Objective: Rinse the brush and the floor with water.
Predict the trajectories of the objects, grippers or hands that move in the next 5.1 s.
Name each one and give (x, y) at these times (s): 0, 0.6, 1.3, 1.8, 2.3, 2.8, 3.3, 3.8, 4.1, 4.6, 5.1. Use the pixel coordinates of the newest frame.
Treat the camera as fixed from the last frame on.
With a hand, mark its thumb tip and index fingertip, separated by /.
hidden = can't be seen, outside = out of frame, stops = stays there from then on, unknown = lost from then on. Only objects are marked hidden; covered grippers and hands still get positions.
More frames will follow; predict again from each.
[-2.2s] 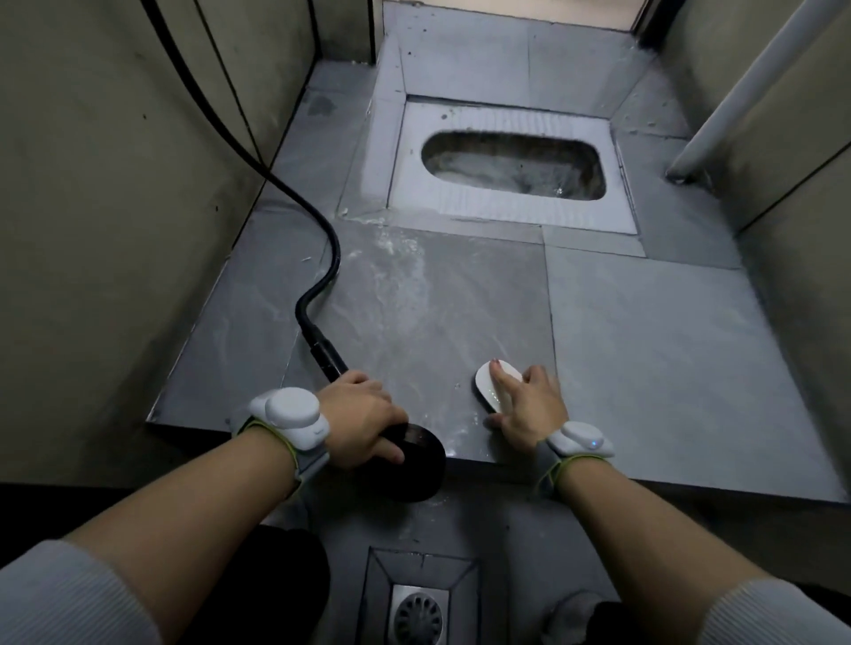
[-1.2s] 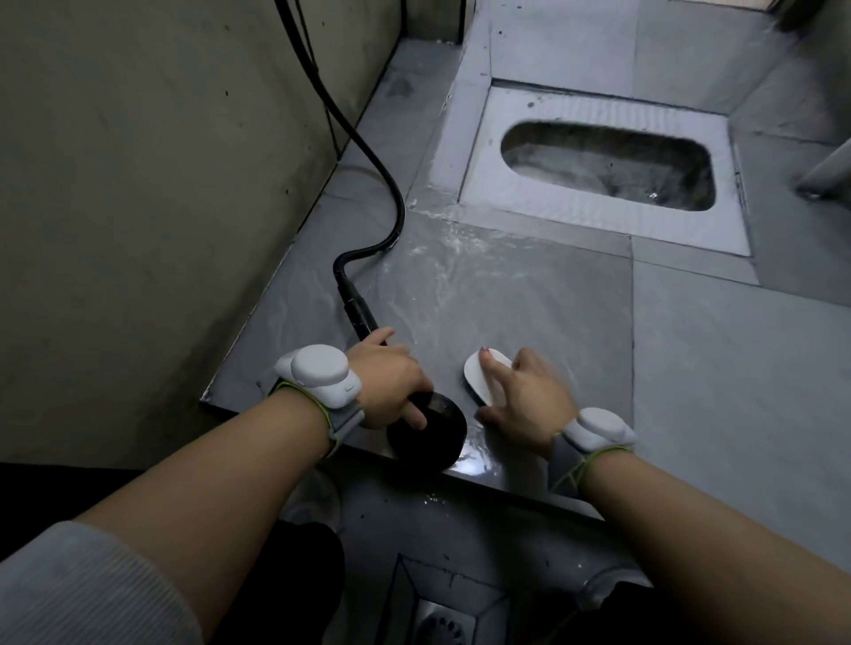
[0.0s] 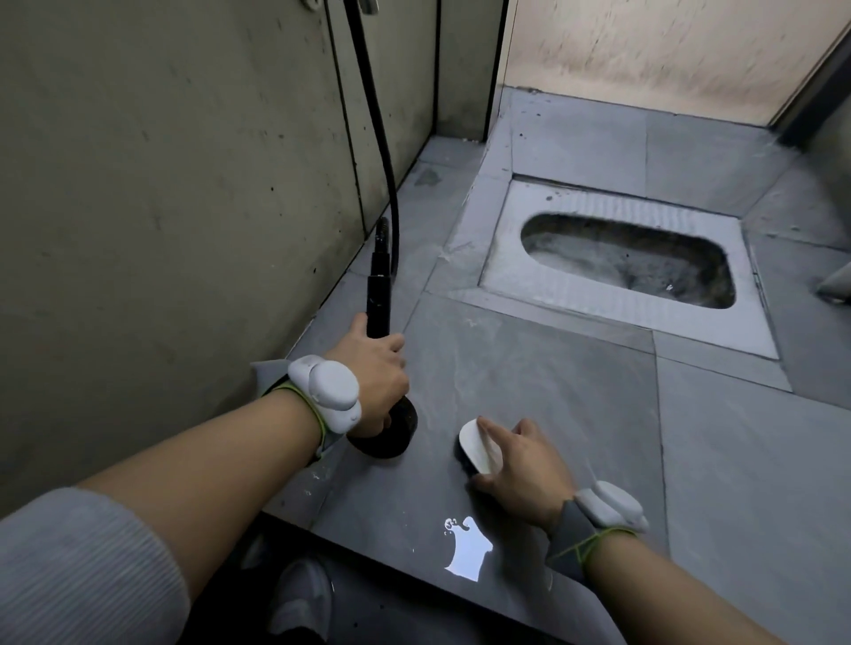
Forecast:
black handheld shower head: (387, 428) (416, 436) (369, 436) (382, 392) (428, 466) (388, 567) (259, 525) (235, 485) (271, 467) (442, 349) (470, 424)
white scrub brush: (483, 450) (509, 445) (499, 464) (481, 452) (534, 481) (512, 514) (436, 486) (374, 478) (397, 463) (486, 453) (533, 456)
left hand: (381, 391)/(381, 387) (414, 420)/(409, 400) (371, 417)/(368, 398) (368, 376)/(360, 363) (429, 453)/(423, 428) (390, 558)/(408, 523) (271, 462)/(275, 466) (228, 422)/(224, 432) (254, 434)/(262, 426) (426, 338)/(414, 322) (467, 403)/(462, 382)
right hand: (469, 476)/(478, 412) (496, 469)/(502, 411) (484, 490)/(491, 427) (465, 477)/(473, 415) (516, 515)/(522, 447) (497, 550)/(508, 476) (423, 523)/(432, 450) (365, 509)/(364, 440) (383, 492)/(387, 424) (470, 477)/(483, 417) (516, 480)/(532, 424)

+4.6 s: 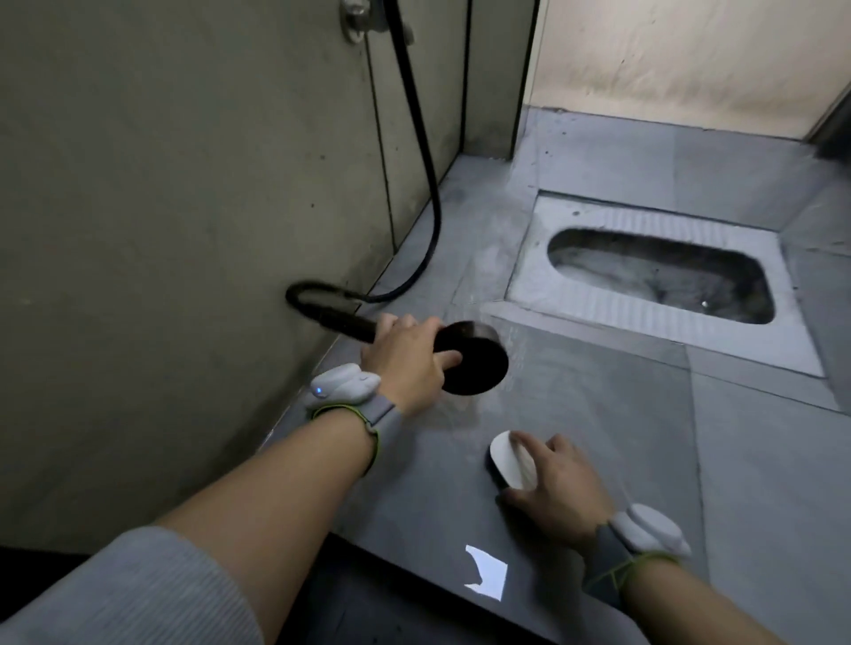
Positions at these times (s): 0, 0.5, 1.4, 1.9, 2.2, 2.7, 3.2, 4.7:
black handheld shower head: (471, 358) (498, 433) (665, 539) (656, 554) (674, 549) (705, 569) (767, 605) (623, 568)
white scrub brush: (515, 464) (563, 469) (697, 485) (661, 492) (693, 494) (736, 521) outside (771, 521)
left hand: (456, 346)/(444, 331) (495, 412)/(491, 391) (667, 514)/(667, 484) (659, 533)/(652, 497) (675, 531)/(672, 491) (710, 550)/(694, 514) (779, 587)/(756, 547) (628, 552)/(625, 517)
right hand: (498, 487)/(511, 428) (545, 492)/(561, 436) (707, 478)/(687, 484) (678, 494)/(647, 483) (708, 497)/(682, 478) (746, 519)/(728, 513) outside (748, 536)/(784, 495)

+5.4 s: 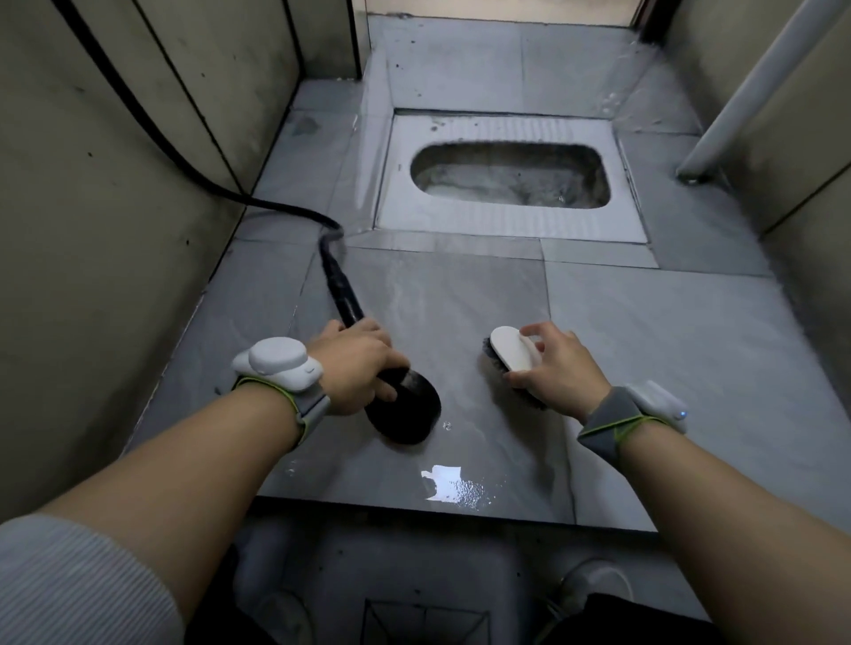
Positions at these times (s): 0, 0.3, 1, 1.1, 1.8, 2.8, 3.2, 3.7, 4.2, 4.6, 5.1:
black handheld shower head: (404, 407) (430, 480) (439, 327) (409, 311) (673, 210) hidden hidden hidden hidden hidden hidden
white scrub brush: (513, 356) (519, 376) (526, 344) (520, 345) (799, 206) hidden hidden hidden hidden hidden hidden
left hand: (400, 387)/(405, 367) (433, 458)/(431, 435) (431, 315)/(431, 300) (400, 299)/(400, 287) (644, 192)/(630, 205) unknown
right hand: (502, 379)/(521, 333) (511, 401)/(526, 351) (518, 348)/(531, 320) (506, 343)/(520, 319) (791, 184)/(778, 182) unknown

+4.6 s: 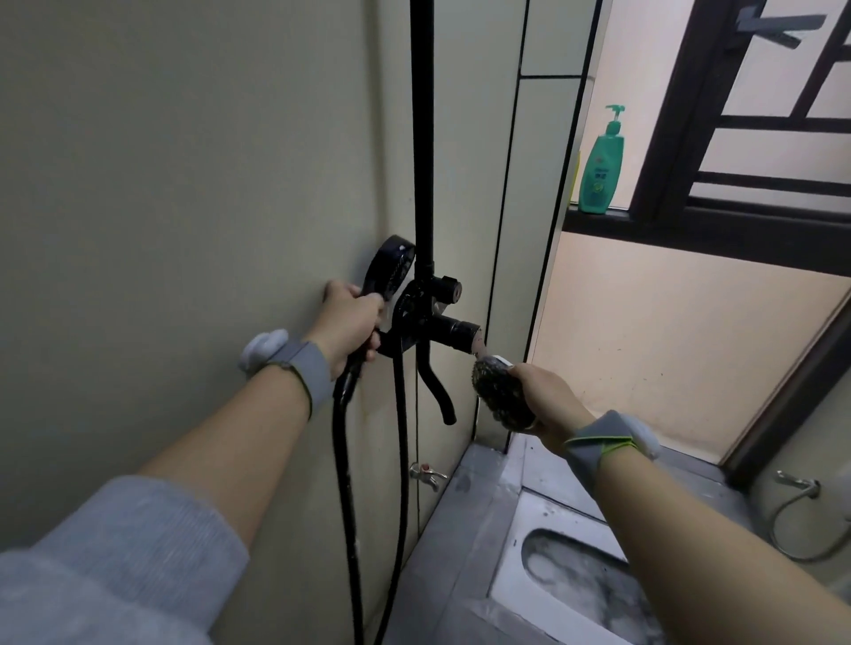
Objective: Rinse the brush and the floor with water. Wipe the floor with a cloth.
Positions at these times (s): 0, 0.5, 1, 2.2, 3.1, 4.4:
black handheld shower head: (390, 269) (429, 275) (440, 276) hidden hidden hidden
white scrub brush: (503, 392) (515, 386) (522, 379) outside outside hidden
left hand: (372, 304)/(364, 292) (401, 297)/(410, 278) (408, 289)/(429, 285) outside outside outside
right hand: (506, 373)/(500, 380) (521, 366)/(510, 375) (528, 360)/(517, 367) outside outside outside

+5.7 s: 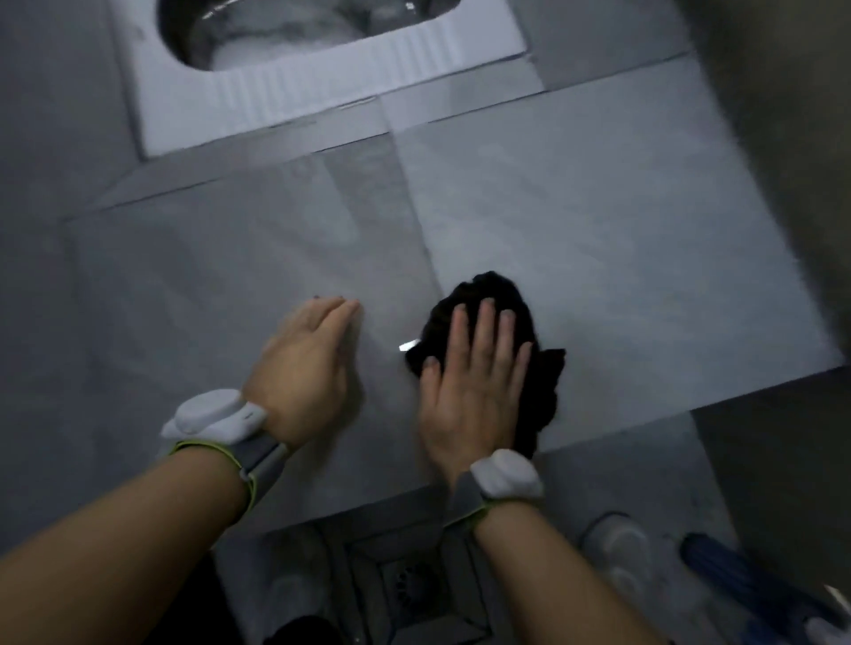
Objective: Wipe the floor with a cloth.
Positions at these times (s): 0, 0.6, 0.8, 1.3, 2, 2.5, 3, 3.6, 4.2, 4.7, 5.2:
dark cleaning cloth: (489, 352) (117, 473) (76, 507) (298, 306) (712, 201) (500, 167) (432, 142) (114, 348) (297, 221) (482, 147) hidden
left hand: (338, 350)/(348, 308) outside/(9, 436) outside (219, 337)/(215, 295) (478, 221)/(445, 161) (403, 232)/(381, 173) (214, 273)/(219, 232) outside (346, 295)/(296, 169) (522, 236)/(454, 116) outside
right hand: (431, 362)/(464, 310) (30, 542)/(23, 466) outside (267, 343)/(248, 306) (673, 201)/(684, 161) (484, 193)/(456, 168) (393, 146)/(397, 110) (113, 397)/(68, 378) (255, 212)/(253, 139) (488, 84)/(469, 68) unknown

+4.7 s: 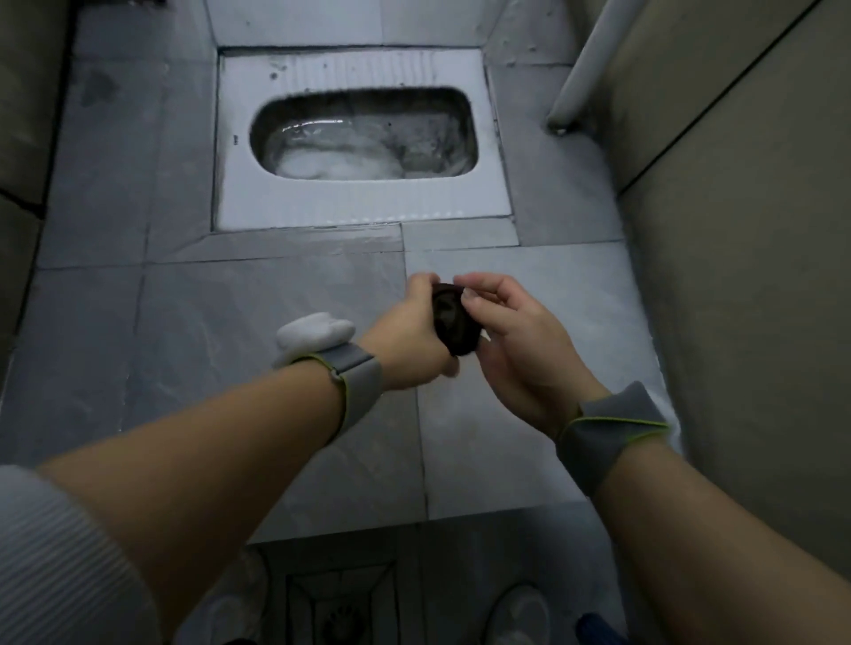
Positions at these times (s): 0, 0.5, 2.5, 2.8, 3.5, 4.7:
dark cleaning cloth: (455, 318) (220, 27) hidden hidden outside (249, 313)
left hand: (469, 371)/(445, 286) (256, 8)/(271, 30) outside outside outside (208, 298)/(232, 294)
right hand: (460, 297)/(453, 280) outside outside outside outside (298, 310)/(281, 285)

